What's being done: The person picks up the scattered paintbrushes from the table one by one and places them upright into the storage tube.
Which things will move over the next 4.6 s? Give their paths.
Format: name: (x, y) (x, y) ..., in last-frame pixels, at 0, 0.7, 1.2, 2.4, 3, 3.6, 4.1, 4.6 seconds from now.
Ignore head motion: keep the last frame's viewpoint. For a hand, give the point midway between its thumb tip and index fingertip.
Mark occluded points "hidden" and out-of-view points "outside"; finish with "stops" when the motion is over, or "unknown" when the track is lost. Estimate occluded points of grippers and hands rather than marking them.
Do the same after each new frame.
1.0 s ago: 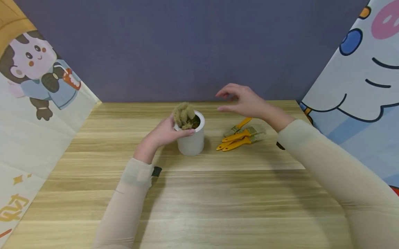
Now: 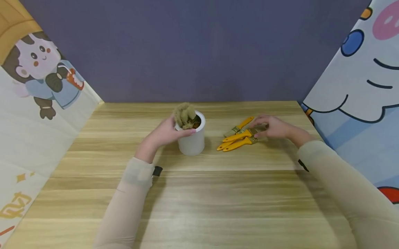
yellow-handled paintbrush: (241, 136) (241, 135) (247, 128) (242, 178) (241, 179) (242, 178) (242, 178) (249, 162)
right hand: (254, 132) (254, 133) (257, 127) (251, 152) (253, 177) (254, 180) (256, 180) (259, 161)

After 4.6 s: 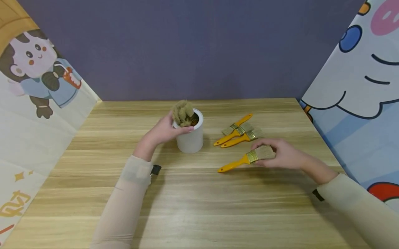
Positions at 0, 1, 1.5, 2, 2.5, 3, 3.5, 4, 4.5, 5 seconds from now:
yellow-handled paintbrush: (246, 159) (241, 111) (222, 95) (204, 101) (195, 107) (191, 113) (188, 117) hidden hidden hidden
right hand: (257, 158) (252, 107) (231, 87) (209, 93) (197, 101) (190, 107) (182, 111) (186, 106) (219, 101) (249, 111)

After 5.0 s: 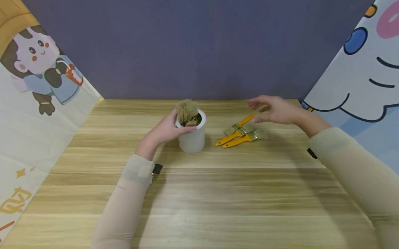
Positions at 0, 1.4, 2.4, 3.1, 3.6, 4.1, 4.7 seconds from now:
yellow-handled paintbrush: (245, 138) (246, 141) (248, 140) (256, 128) (251, 106) (220, 104) (195, 117)
right hand: (252, 112) (258, 140) (257, 140) (262, 122) (255, 98) (224, 97) (193, 116)

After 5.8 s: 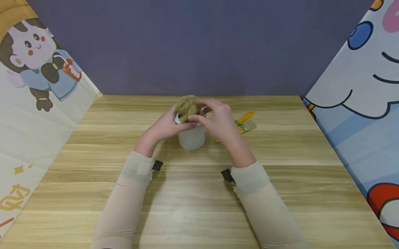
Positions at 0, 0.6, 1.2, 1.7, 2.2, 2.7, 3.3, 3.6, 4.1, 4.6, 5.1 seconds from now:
yellow-handled paintbrush: (240, 130) (240, 130) (240, 130) (237, 131) (239, 133) (241, 134) (252, 115) (256, 111) (251, 96) (224, 79) (204, 97)
right hand: (193, 110) (213, 104) (241, 110) (245, 127) (247, 133) (251, 134) (257, 112) (261, 107) (255, 87) (228, 72) (207, 89)

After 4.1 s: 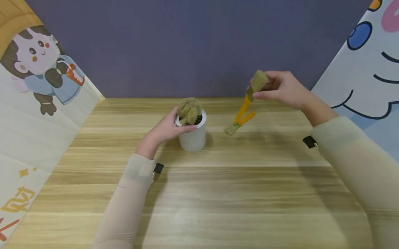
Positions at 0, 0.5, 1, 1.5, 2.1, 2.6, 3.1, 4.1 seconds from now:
yellow-handled paintbrush: (249, 98) (222, 81) (203, 99) (197, 115) hidden hidden hidden hidden
right hand: (253, 89) (225, 74) (205, 91) (196, 102) (212, 98) (232, 124) (235, 130) (237, 134)

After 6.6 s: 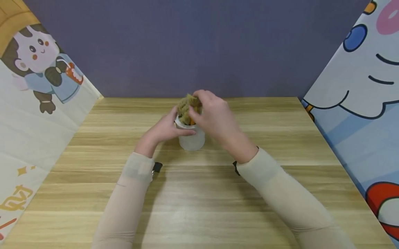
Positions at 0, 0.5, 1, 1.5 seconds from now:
right hand: (192, 103) (190, 114) (193, 122) (205, 117)

